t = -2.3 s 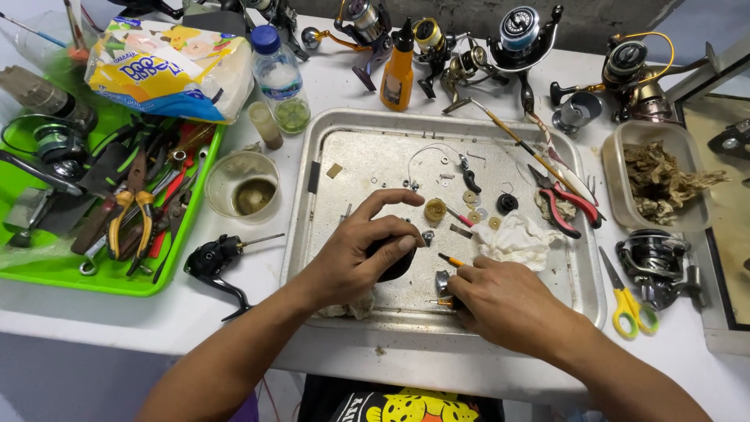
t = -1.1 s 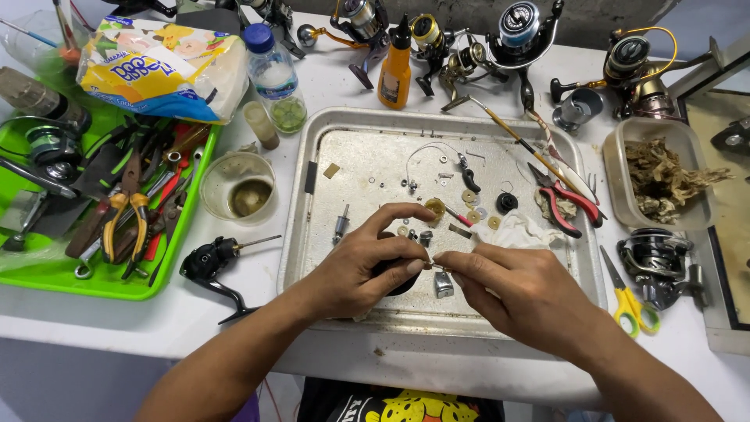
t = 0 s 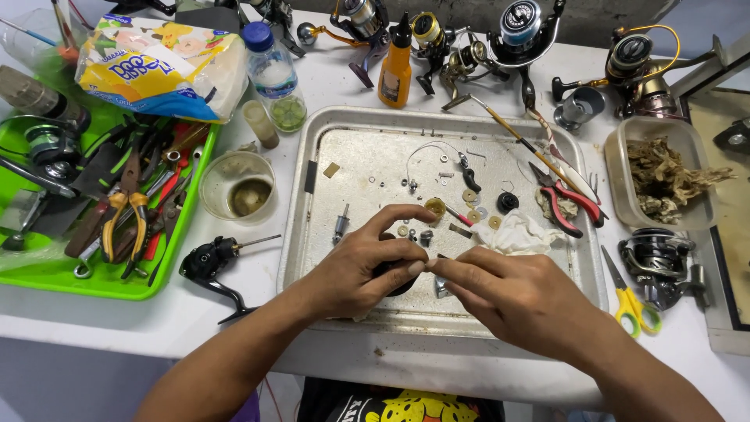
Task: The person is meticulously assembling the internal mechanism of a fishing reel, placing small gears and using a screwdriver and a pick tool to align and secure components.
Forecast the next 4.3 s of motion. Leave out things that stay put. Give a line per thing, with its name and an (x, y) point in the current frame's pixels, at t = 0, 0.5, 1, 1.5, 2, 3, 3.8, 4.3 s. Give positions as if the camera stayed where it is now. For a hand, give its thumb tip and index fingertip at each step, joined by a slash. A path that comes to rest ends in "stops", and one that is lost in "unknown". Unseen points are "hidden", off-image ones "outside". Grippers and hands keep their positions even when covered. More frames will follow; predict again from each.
black reel rotor: (395, 275) (394, 268) (403, 257) (405, 256) (402, 250) (394, 237) stops
small orange and black screwdriver: (436, 268) (434, 262) (428, 253) (425, 252) (448, 268) (449, 270) (429, 255) (424, 251)
left hand: (419, 267)/(429, 266) (420, 269)/(428, 261) (421, 264)/(429, 217) (415, 260)/(431, 217) (413, 256)/(431, 220) (407, 254)/(435, 230) (410, 252)/(423, 225) (404, 249)/(425, 222)
right hand: (457, 285)/(434, 267) (467, 276)/(439, 259) (446, 270)/(428, 252) (441, 271)/(424, 249) (429, 278)/(442, 264) (433, 276)/(435, 266) (435, 259)/(429, 243) (434, 260)/(424, 254)

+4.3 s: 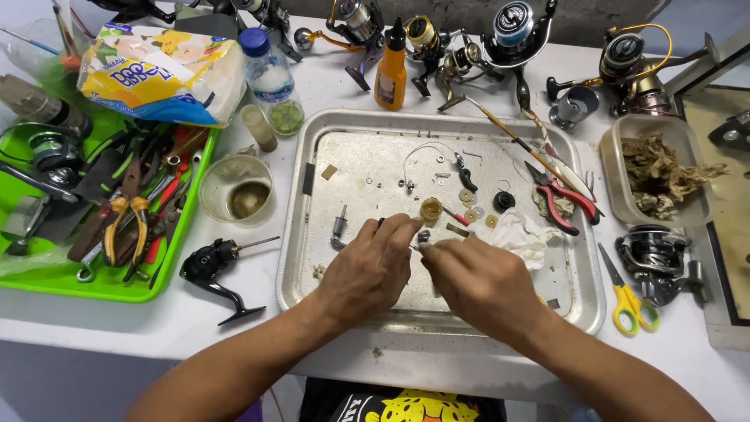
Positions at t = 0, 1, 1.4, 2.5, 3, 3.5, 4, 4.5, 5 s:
black reel rotor: (386, 234) (385, 236) (386, 236) (388, 233) (392, 242) (393, 231) (410, 224) (428, 257) (366, 195)
small orange and black screwdriver: (421, 251) (425, 257) (439, 262) (437, 250) (471, 231) (458, 249) (463, 244) (473, 258) (510, 193)
left hand: (401, 249)/(420, 222) (402, 254)/(421, 223) (399, 251)/(422, 221) (405, 249)/(422, 216) (395, 277)/(396, 183) (396, 269)/(398, 179) (417, 253)/(401, 187) (438, 288)/(430, 231) (387, 221)/(353, 175)
right hand: (430, 259)/(421, 253) (421, 256)/(426, 257) (422, 277)/(425, 249) (425, 256)/(421, 242) (442, 245)/(454, 248) (424, 268)/(430, 235) (426, 248)/(436, 219) (446, 266)/(428, 235) (487, 200)/(486, 194)

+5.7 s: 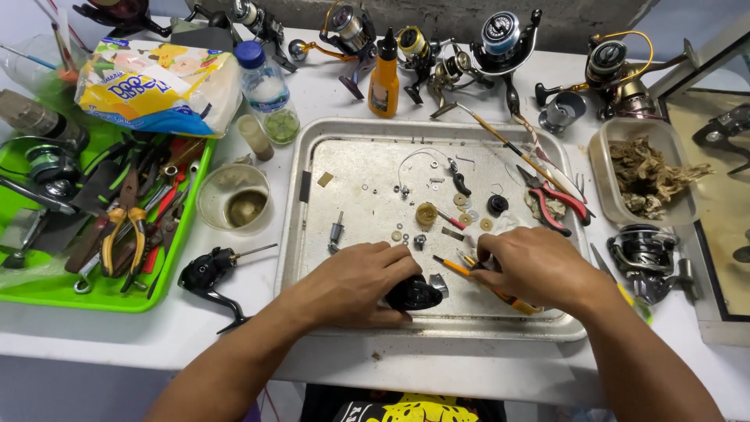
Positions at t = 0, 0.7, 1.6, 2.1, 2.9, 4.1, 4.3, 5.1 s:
small orange and black screwdriver: (480, 263) (429, 277) stops
pink-handled brush: (452, 220) (452, 220) (452, 220) (452, 220) (469, 227) (482, 191) (484, 197) (476, 219)
thin bent metal wire lever: (465, 159) (461, 162) (448, 264) (429, 285) (401, 221) (404, 231) stops
crumpled white tissue: (523, 240) (523, 240) (523, 240) (523, 240) (505, 245) (508, 256) (502, 261) (465, 253)
left hand: (408, 321)/(413, 275) (405, 337)/(419, 267) (426, 326)/(426, 261) (423, 293)/(421, 288) (388, 231)/(391, 226) stops
right hand: (484, 276)/(489, 265) (472, 170)/(477, 165) (453, 267)/(449, 260) (433, 284)/(430, 284) (494, 240)/(496, 229) (492, 222)/(491, 183) (486, 221)/(476, 197) (464, 222)/(453, 214)

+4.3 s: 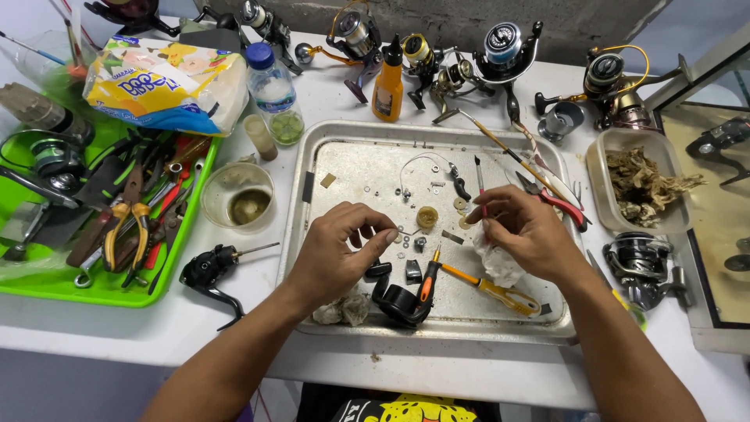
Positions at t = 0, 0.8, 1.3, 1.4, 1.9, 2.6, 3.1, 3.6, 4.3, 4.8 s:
pink-handled brush: (483, 202) (475, 223) (470, 227) (470, 228) (492, 246) (475, 266) stops
thin bent metal wire lever: (405, 232) (405, 231) (406, 233) (407, 233) (409, 238) (409, 241) (408, 245) (410, 249) stops
crumpled white tissue: (502, 261) (468, 251) stops
left hand: (395, 234)/(393, 232) (393, 232)/(393, 231) (392, 234)/(392, 233) (393, 235)/(393, 234) (397, 234)/(398, 236) (399, 235)/(399, 238) (399, 236)/(399, 240) (402, 240)/(403, 244) (404, 245)/(407, 247) (407, 248)/(409, 252)
right hand: (485, 226)/(475, 202) (463, 226)/(453, 217) (458, 229)/(446, 220) (458, 229)/(446, 219) (479, 246)/(466, 237) (461, 265)/(445, 256) (457, 273)/(443, 267) (462, 273)/(445, 265) (463, 271)/(450, 268) (459, 268)/(446, 265)

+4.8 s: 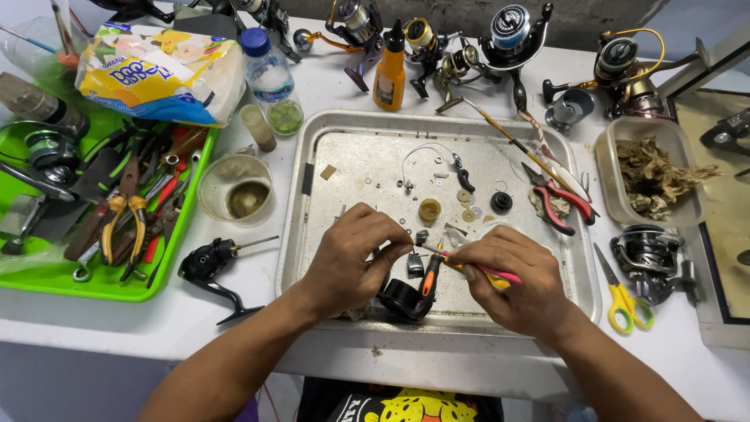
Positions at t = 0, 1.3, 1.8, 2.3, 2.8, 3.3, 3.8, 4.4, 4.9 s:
pink-handled brush: (477, 266) (499, 282) (496, 216) (468, 221) (496, 225) (479, 267) (478, 271) (480, 281) (479, 281)
thin bent metal wire lever: (414, 249) (413, 266) (406, 249) (404, 244) (400, 250) (405, 250) (407, 251) (406, 262) (400, 262)
left hand: (409, 243)/(411, 248) (410, 252)/(416, 251) (401, 231)/(411, 236) (403, 233)/(407, 234) (399, 231)/(405, 238) (401, 232)/(410, 237) (400, 237)/(410, 241) stops
right hand: (462, 265)/(449, 261) (487, 284)/(473, 275) (492, 216)/(485, 207) (461, 224)/(452, 216) (493, 227)/(485, 219) (477, 271)/(466, 261) (474, 275)/(467, 267) (477, 288)/(469, 277) (476, 283)/(467, 278)

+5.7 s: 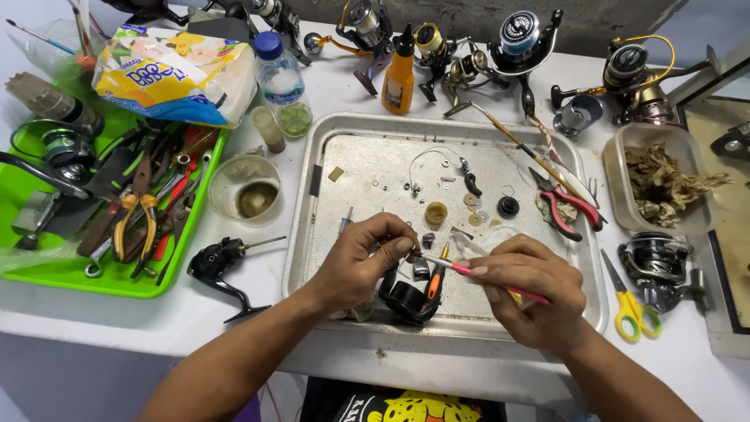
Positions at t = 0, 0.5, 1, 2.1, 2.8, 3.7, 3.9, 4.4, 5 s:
black reel rotor: (408, 300) (408, 300) (408, 300) (408, 300) (428, 307) (414, 264) (416, 266) (434, 276) (433, 284)
pink-handled brush: (487, 279) (496, 279) (492, 192) (472, 226) (477, 229) stops
thin bent metal wire lever: (405, 265) (408, 255) (386, 225) (408, 246) hidden (397, 246) (401, 251) (420, 269) (420, 272)
left hand: (410, 243)/(416, 246) (408, 242)/(411, 247) (379, 205)/(388, 212) (404, 232)/(405, 239) (437, 287)/(433, 285) (382, 234)/(388, 231) (388, 235)/(397, 231) (413, 258)/(413, 257) (406, 258)/(404, 260)
right hand: (481, 280)/(475, 274) (491, 284)/(490, 274) (508, 214)/(496, 199) (468, 226)/(472, 214) (461, 256)/(455, 245) (428, 292)/(429, 248) (431, 292)/(429, 250) (452, 286)/(445, 262) (451, 295)/(441, 266)

